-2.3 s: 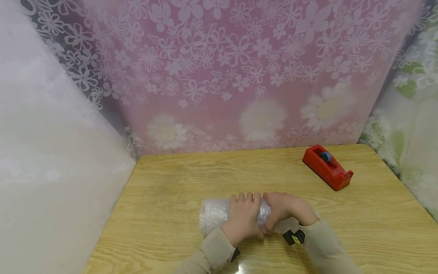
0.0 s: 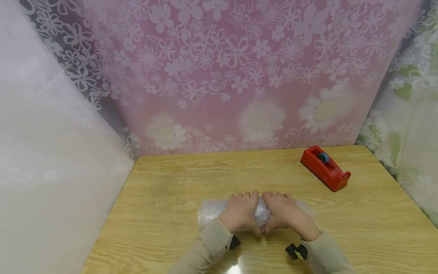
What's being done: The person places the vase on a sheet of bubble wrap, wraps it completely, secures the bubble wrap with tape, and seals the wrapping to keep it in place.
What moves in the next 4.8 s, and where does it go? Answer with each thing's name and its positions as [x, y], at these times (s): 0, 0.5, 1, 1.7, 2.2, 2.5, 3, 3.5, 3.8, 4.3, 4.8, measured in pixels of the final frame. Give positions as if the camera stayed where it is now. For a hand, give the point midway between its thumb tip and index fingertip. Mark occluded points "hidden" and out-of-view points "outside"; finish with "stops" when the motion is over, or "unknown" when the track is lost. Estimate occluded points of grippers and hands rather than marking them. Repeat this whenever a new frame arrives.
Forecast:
purple vase in bubble wrap: [255, 214] [255, 213] [256, 212] [256, 214] [256, 214] [256, 215] [255, 214] [253, 213] [251, 210] [248, 209] [247, 208]
left hand: [264, 216] [265, 214] [271, 201] [261, 205] [259, 209] [262, 208] [261, 207] [256, 206] [255, 203] [250, 199] [250, 199]
right hand: [267, 217] [267, 215] [266, 210] [267, 213] [266, 212] [265, 209] [263, 197] [270, 187] [276, 189] [265, 190] [270, 185]

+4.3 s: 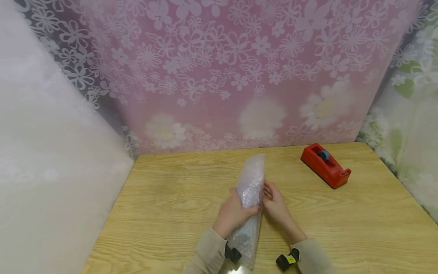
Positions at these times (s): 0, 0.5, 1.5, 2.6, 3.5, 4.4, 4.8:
right hand: [265, 188] [270, 183] [345, 173] [335, 174] [336, 172] [338, 171] [343, 177]

